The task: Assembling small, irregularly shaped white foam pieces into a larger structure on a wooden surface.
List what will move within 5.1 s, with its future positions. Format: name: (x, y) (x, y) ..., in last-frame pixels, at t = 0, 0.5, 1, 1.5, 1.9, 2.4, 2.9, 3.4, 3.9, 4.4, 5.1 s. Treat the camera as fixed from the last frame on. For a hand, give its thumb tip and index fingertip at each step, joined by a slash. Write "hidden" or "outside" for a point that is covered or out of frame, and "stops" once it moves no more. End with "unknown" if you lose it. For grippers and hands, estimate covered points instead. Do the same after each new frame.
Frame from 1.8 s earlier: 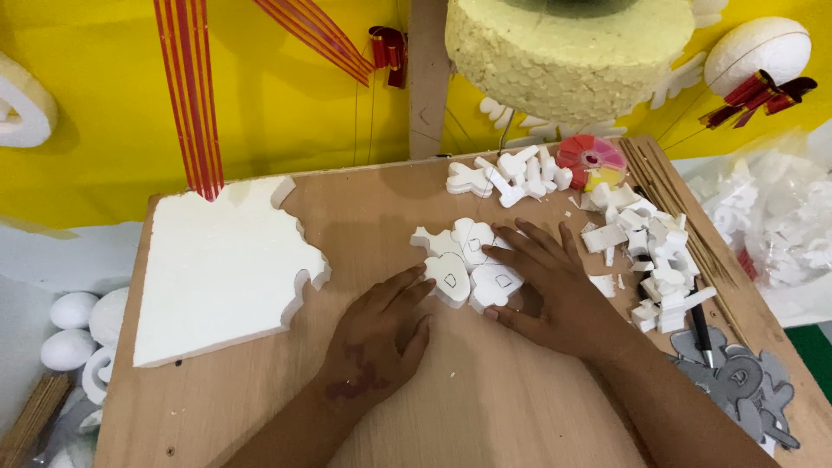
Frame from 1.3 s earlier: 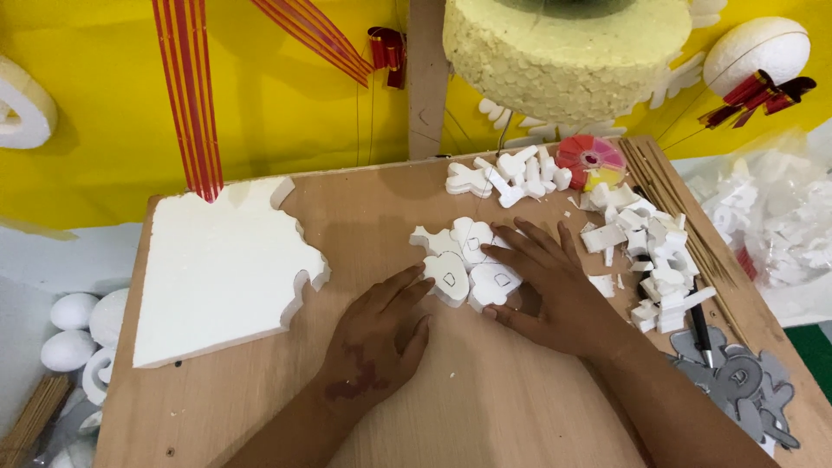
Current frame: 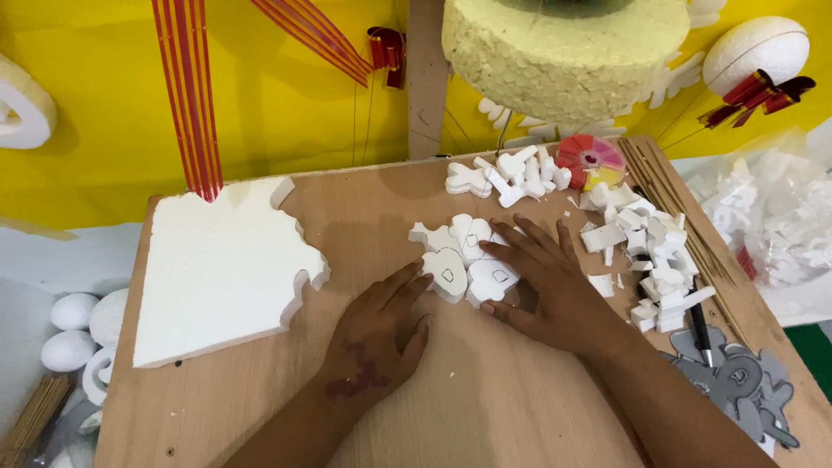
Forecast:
small white foam piece with one traced letter: (442, 264) (443, 262) (442, 260) (442, 259) (441, 259) (441, 258) (440, 257) (440, 254) (438, 255) (433, 253) (406, 271)
white foam piece with three traced letters: (486, 259) (487, 257) (488, 255) (487, 255) (486, 254) (485, 254) (484, 253) (483, 251) (482, 251) (486, 251) (512, 288)
left hand: (423, 320)/(429, 274) (425, 317)/(427, 273) (425, 318)/(427, 270) (426, 320)/(427, 270) (425, 320)/(425, 268) (426, 321)/(425, 268) (427, 320)/(424, 267) (433, 326)/(432, 267) (437, 330)/(440, 274) (431, 327)/(436, 274) (416, 315)/(401, 276)
right hand: (488, 309)/(480, 247) (488, 306)/(480, 244) (485, 306)/(480, 244) (484, 305)/(479, 243) (485, 303)/(479, 240) (486, 302)/(479, 240) (484, 301)/(478, 239) (483, 299)/(478, 237) (483, 300)/(479, 238) (486, 296)/(485, 237) (509, 328)/(518, 242)

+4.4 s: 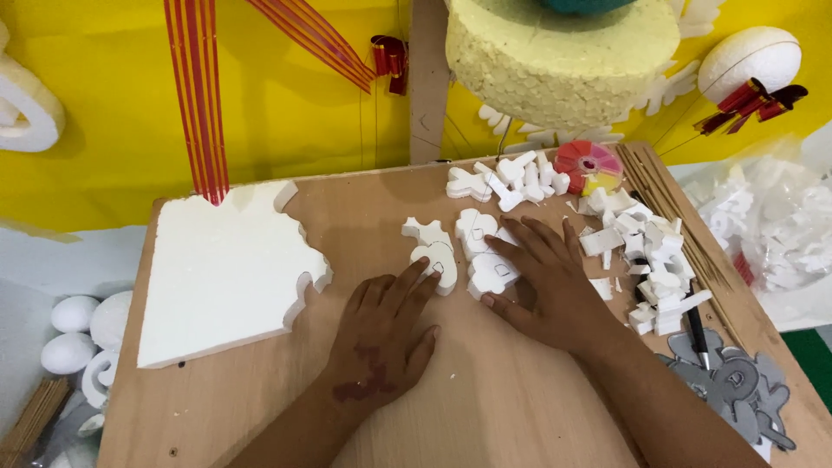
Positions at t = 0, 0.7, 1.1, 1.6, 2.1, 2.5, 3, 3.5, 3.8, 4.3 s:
small white foam piece with one traced letter: (434, 256) (408, 274) (391, 274) (363, 272) (408, 297) (458, 348) (477, 331) (475, 331) (473, 341) (461, 344)
white foam piece with three traced letters: (487, 252) (512, 288) (516, 361) (421, 295) (380, 226) (361, 222) stops
left hand: (432, 328)/(437, 277) (417, 317)/(403, 278) (385, 321)/(368, 267) (354, 324)/(323, 279) (405, 343)/(376, 300) (433, 394)/(429, 349) (467, 380)/(463, 304) (461, 386)/(453, 312) (463, 394)/(455, 326) (456, 395)/(436, 323)
right hand: (487, 299)/(485, 240) (509, 331)/(517, 245) (531, 405)/(507, 311) (443, 307)/(439, 275) (386, 258)/(406, 220) (469, 456)/(471, 373) (503, 343)/(483, 293) (502, 338)/(492, 279) (498, 336)/(484, 289) (475, 397)/(462, 321)

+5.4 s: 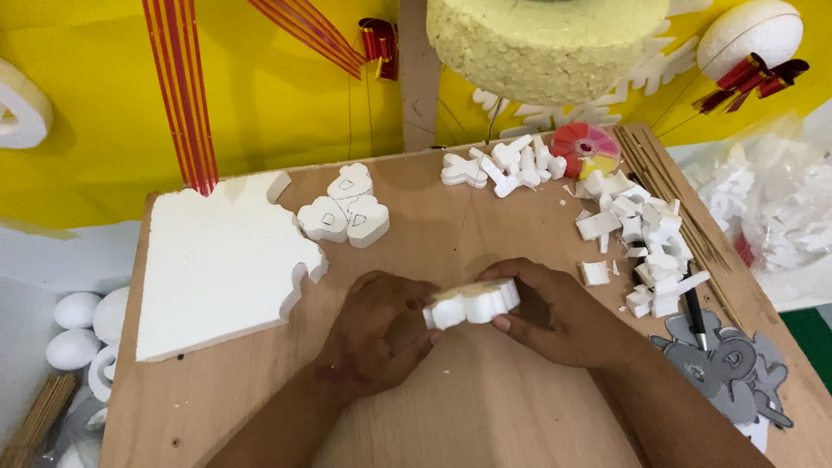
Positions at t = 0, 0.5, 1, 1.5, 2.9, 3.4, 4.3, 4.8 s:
small white foam piece with one traced letter: (472, 304) (488, 323) (487, 298) (496, 249) (482, 243) stops
left hand: (435, 334)/(435, 294) (441, 340)/(447, 305) (445, 348)/(459, 299) (435, 333)/(447, 299) stops
right hand: (495, 321)/(481, 280) (506, 304)/(491, 289) (499, 301)/(489, 277) (502, 240)/(502, 225) (489, 236)/(490, 214) stops

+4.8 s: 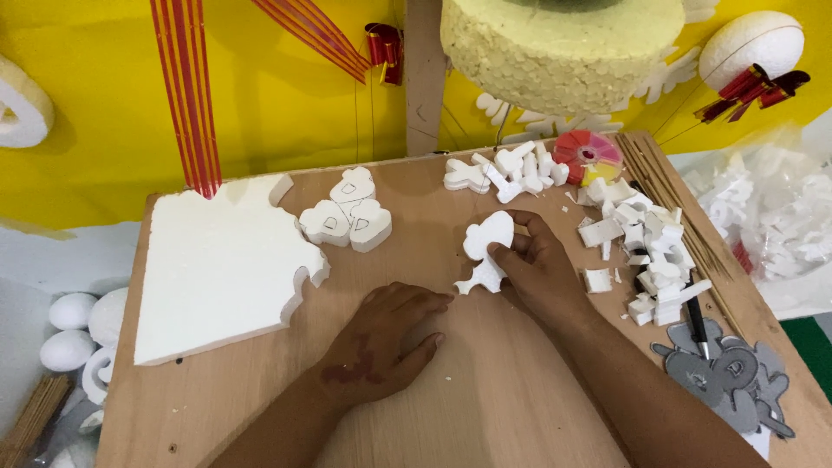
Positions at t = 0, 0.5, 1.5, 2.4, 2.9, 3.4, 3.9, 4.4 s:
small white foam piece with one traced letter: (486, 251) (505, 297) (480, 333) (480, 305) (478, 307) (473, 322) (518, 246) (494, 237)
left hand: (437, 338)/(448, 308) (431, 336)/(449, 293) (437, 360)/(458, 336) (438, 337)/(432, 280) (444, 333)/(435, 290) (444, 333)/(436, 292) (426, 323)/(427, 283) (430, 305)/(425, 270)
right hand: (491, 246)/(493, 222) (510, 286)/(507, 258) (501, 327)/(482, 283) (505, 340)/(498, 285) (509, 352)/(488, 285) (482, 365)/(468, 300) (513, 273)/(524, 236) (498, 265)/(502, 232)

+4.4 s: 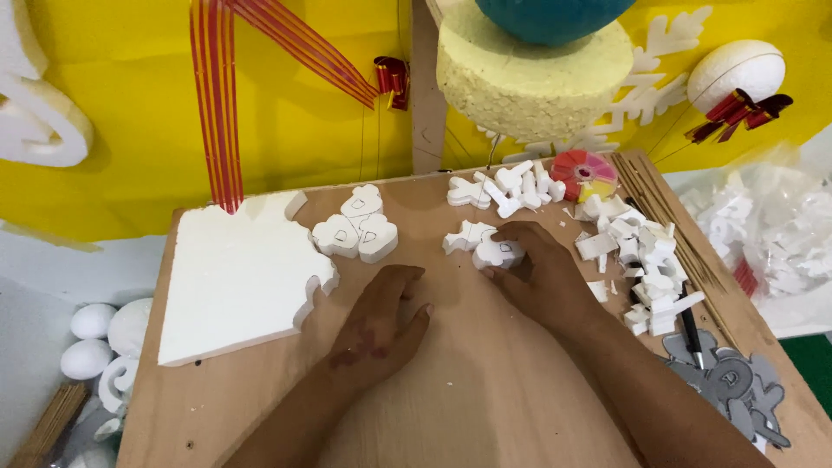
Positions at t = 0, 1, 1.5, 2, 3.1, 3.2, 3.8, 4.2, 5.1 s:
small white foam piece with one traced letter: (486, 246) (471, 282) (471, 299) (491, 301) (462, 239) (462, 239) (459, 240) (455, 241) (451, 243)
left hand: (425, 309)/(421, 277) (451, 335)/(447, 282) (454, 343)/(453, 292) (448, 336)/(438, 289) (419, 295)/(413, 250) (421, 296)/(415, 250) (431, 262)/(433, 236) stops
right hand: (491, 272)/(494, 241) (508, 280)/(490, 273) (490, 313)/(476, 266) (514, 318)/(503, 283) (479, 257)/(483, 227) (481, 257)/(483, 227) (478, 256)/(478, 225) (475, 258)/(473, 227) (472, 261)/(469, 230)

